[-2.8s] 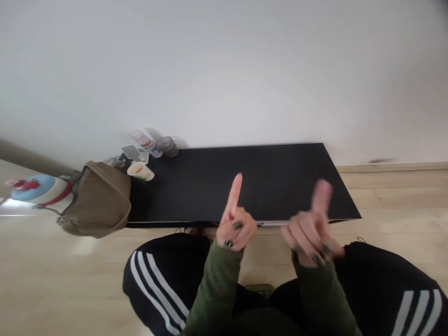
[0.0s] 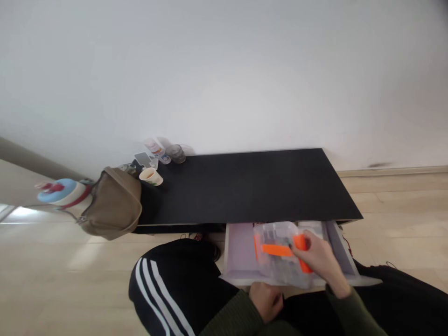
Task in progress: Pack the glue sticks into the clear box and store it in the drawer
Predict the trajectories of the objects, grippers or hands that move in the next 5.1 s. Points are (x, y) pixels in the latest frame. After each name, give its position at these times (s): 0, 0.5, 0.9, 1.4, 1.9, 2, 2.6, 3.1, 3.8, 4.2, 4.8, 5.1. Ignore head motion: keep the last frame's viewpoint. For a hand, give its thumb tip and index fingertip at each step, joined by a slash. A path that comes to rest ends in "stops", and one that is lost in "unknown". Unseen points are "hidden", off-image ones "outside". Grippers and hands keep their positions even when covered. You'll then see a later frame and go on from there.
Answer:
drawer with metal handle: (298, 279) (279, 243) (276, 224) stops
clear box with orange latches: (281, 255) (278, 212) (277, 186) (268, 183) (269, 182) (268, 182) (261, 182) (251, 173) (249, 170) (249, 174) (237, 176) (237, 176)
clear lid with orange handle: (281, 250) (278, 207) (277, 181) (268, 180) (268, 178) (267, 179) (277, 178) (300, 161) (299, 168) stops
yellow glue stick: hidden hidden (278, 187) (272, 183) (279, 182) (280, 182) (276, 182) (265, 172) (261, 169) (257, 167) (249, 164) (249, 164)
green and white glue stick: hidden hidden (257, 190) (248, 189) (249, 188) (248, 188) (247, 186) (238, 182) (237, 178) (234, 185) (229, 189) (229, 189)
green and white glue stick: hidden hidden (264, 190) (256, 188) (255, 188) (256, 188) (255, 185) (253, 177) (251, 175) (246, 182) (261, 196) (264, 195)
green and white glue stick: hidden hidden (270, 189) (263, 188) (262, 186) (264, 187) (271, 185) (259, 176) (257, 173) (253, 186) (260, 190) (265, 189)
yellow glue cap: hidden hidden hidden hidden hidden hidden hidden (263, 168) (259, 165) (254, 164) (245, 162) (245, 162)
white glue cap: hidden hidden hidden hidden hidden hidden hidden (252, 171) (249, 170) (251, 179) (256, 196) hidden
white glue cap: hidden hidden hidden hidden hidden hidden hidden (258, 169) (255, 168) (254, 175) (253, 187) (260, 186)
white glue cap: hidden hidden hidden hidden hidden hidden hidden (237, 176) (236, 176) (233, 182) (225, 186) (225, 186)
left hand: (279, 300)/(277, 303) (269, 249)/(267, 255) (237, 178)/(237, 185) (242, 171)/(244, 172) (237, 173)/(242, 173) (237, 173)/(242, 175) (233, 172)/(238, 174) (218, 168)/(221, 163) (253, 188)/(251, 188) (256, 195)/(251, 193) (253, 186)/(253, 172) (262, 188)/(259, 181)

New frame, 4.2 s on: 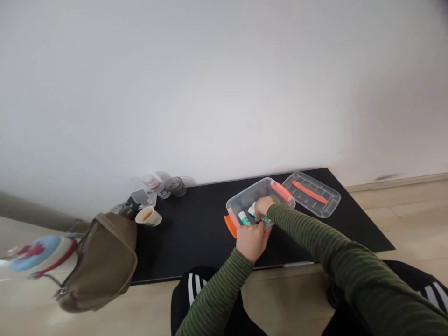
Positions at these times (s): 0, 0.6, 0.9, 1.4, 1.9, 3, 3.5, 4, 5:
clear box with orange latches: (259, 205) (247, 207) stops
yellow glue stick: (272, 205) (265, 207) (265, 207) (265, 207) (265, 207) (265, 207) hidden hidden (295, 236)
green and white glue stick: (244, 219) (239, 226) (239, 226) (239, 226) (239, 226) (239, 226) (239, 226) (244, 225) (297, 244)
green and white glue stick: (255, 214) (279, 235) (285, 232) (290, 239) (301, 241) (299, 216) hidden hidden (307, 219)
green and white glue stick: (265, 217) (276, 227) (280, 224) (285, 232) (294, 236) (302, 208) (301, 212) stops
yellow glue cap: (268, 201) (260, 204) (260, 204) (260, 204) (260, 204) (260, 204) hidden hidden (287, 233)
white glue cap: (263, 213) (272, 236) hidden hidden hidden (284, 217) hidden hidden (283, 217)
white glue cap: (266, 208) (268, 225) (274, 222) (280, 229) (288, 232) (293, 220) hidden hidden (294, 221)
white glue cap: (242, 215) (234, 221) (234, 221) (234, 221) (234, 221) (234, 221) (234, 221) (235, 222) hidden
left hand: (271, 231)/(265, 228) (270, 226)/(266, 208) (279, 225)/(273, 216) (283, 233)/(282, 223) (288, 234)/(286, 225) (292, 236)/(300, 227) (282, 239)/(284, 232) (288, 237)/(284, 224) (286, 235)/(285, 232)
right hand: (250, 218)/(257, 213) (272, 230)/(268, 216) (275, 231)/(273, 221) (281, 238)/(279, 230) (295, 240)/(294, 232) (301, 208)/(297, 200) (247, 216)/(252, 210) (237, 231)/(239, 220) (289, 239)/(288, 236)

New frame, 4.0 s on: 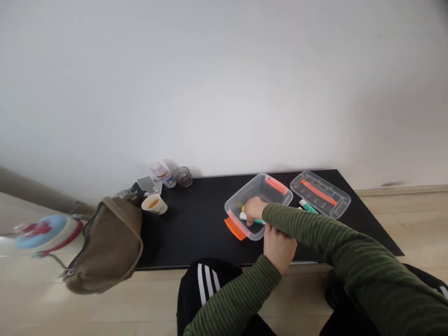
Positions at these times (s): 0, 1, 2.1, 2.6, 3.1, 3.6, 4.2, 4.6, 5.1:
yellow glue stick: hidden (315, 232) (317, 201) (316, 205) (322, 208) stops
green and white glue stick: (253, 219) (313, 242) (312, 206) (310, 207) (312, 210) (309, 207) stops
green and white glue stick: hidden (325, 217) (325, 217) (325, 217) (325, 217) (306, 213) (299, 215) stops
yellow glue cap: hidden (303, 230) (296, 222) (294, 224) (289, 222) (286, 219) (284, 215) stops
white glue cap: hidden (292, 215) (292, 215) (292, 215) (289, 215) (285, 203) stops
white glue cap: hidden (306, 219) (306, 219) (306, 219) (298, 222) (292, 217) (287, 213) stops
white glue cap: (243, 216) hidden (289, 223) hidden hidden hidden (278, 204) stops
left hand: (298, 234)/(295, 221) (298, 232)/(296, 229) (293, 228)/(283, 219) (294, 231)/(286, 215) (289, 227)/(284, 212) (285, 223)/(285, 210) (282, 220)/(285, 208) (302, 251)/(313, 234) (285, 204)/(289, 235)
right hand: (244, 225)/(245, 215) (300, 236)/(299, 233) (304, 208)/(311, 200) (303, 215)/(310, 199) (312, 220)/(313, 205) (303, 227)/(299, 211) (292, 223)/(291, 207) (307, 249)/(303, 251) unknown

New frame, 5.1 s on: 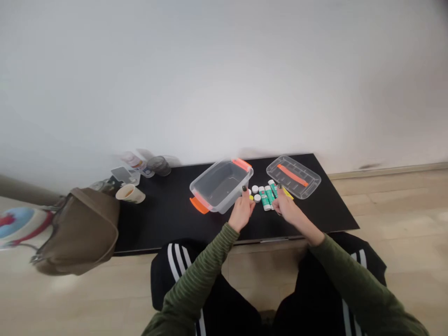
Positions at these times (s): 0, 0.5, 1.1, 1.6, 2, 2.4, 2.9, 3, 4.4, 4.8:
yellow glue stick: (288, 194) (288, 194) (283, 191) (283, 191) (286, 190) (275, 200) (270, 204) stops
yellow glue cap: (251, 198) (251, 198) (250, 199) (249, 199) (250, 200) (253, 197) (255, 198) (256, 199) (257, 204) (257, 205)
left hand: (244, 189)/(247, 217) (245, 192)/(246, 212) (251, 203)/(251, 198) (250, 204)/(249, 198) (250, 203)/(249, 200) (253, 196)/(251, 198) (255, 199)/(252, 199) (256, 200)/(252, 200) (259, 206)/(254, 206) (260, 208)/(254, 207)

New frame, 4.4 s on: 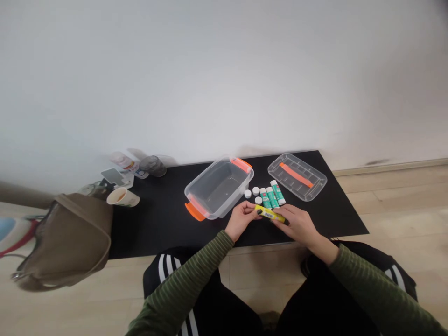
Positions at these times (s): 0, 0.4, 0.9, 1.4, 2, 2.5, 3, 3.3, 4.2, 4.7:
yellow glue stick: (272, 216) (273, 215) (291, 193) (289, 193) (285, 188) (287, 192) stops
green and white glue stick: (278, 193) (278, 193) (278, 193) (278, 193) (278, 193) (275, 192) (275, 191) (271, 199) (273, 207) (273, 208)
yellow glue cap: (259, 209) (259, 210) (286, 187) stops
white glue cap: (258, 201) (258, 201) (258, 201) (259, 201) (258, 204) (256, 210) (255, 203) (253, 198) (258, 203) (257, 205)
left hand: (262, 211)/(256, 210) (263, 214)/(256, 211) (258, 207)/(262, 198) (258, 207)/(261, 200) (258, 208)/(259, 201) (258, 213)/(259, 207) (257, 203)/(255, 200) (251, 197)/(253, 198) (256, 202)/(254, 201) (257, 204)/(256, 203)
right hand: (275, 220)/(273, 213) (274, 221)/(271, 215) (292, 200)/(294, 198) (291, 200)/(295, 197) (283, 195)/(286, 195) (275, 196)/(279, 195) (276, 197)/(278, 197) (272, 207)/(271, 202) (278, 213)/(273, 203) (278, 214)/(272, 204)

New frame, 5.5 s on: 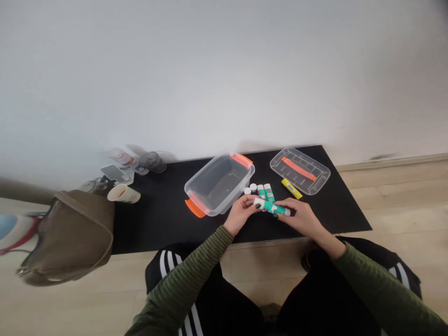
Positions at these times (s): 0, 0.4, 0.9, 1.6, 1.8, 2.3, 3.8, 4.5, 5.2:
green and white glue stick: (274, 208) (276, 201) (286, 191) (283, 189) stops
green and white glue stick: (270, 194) (270, 194) (270, 194) (269, 198) (268, 198) (265, 195) (260, 208) (263, 208) (274, 196)
white glue cap: (259, 203) (268, 194) (280, 185) stops
white glue cap: (247, 191) (247, 191) (249, 195) (251, 199) (254, 200) (250, 197) (256, 199) (258, 203) (267, 188)
left hand: (261, 205)/(260, 200) (255, 199)/(256, 192) (252, 202)/(254, 190) (250, 204)/(254, 199) (251, 206)/(257, 199) (254, 199)/(252, 195) (255, 199)/(257, 194) (258, 204)/(259, 196) (249, 197)/(254, 185)
right hand: (278, 215)/(273, 206) (279, 209)/(278, 203) (287, 197)/(292, 195) (272, 200)/(276, 200) (270, 200)/(276, 200) (271, 199)/(276, 200) (276, 212)/(273, 204) (276, 215)/(273, 211) (278, 201)/(281, 199)

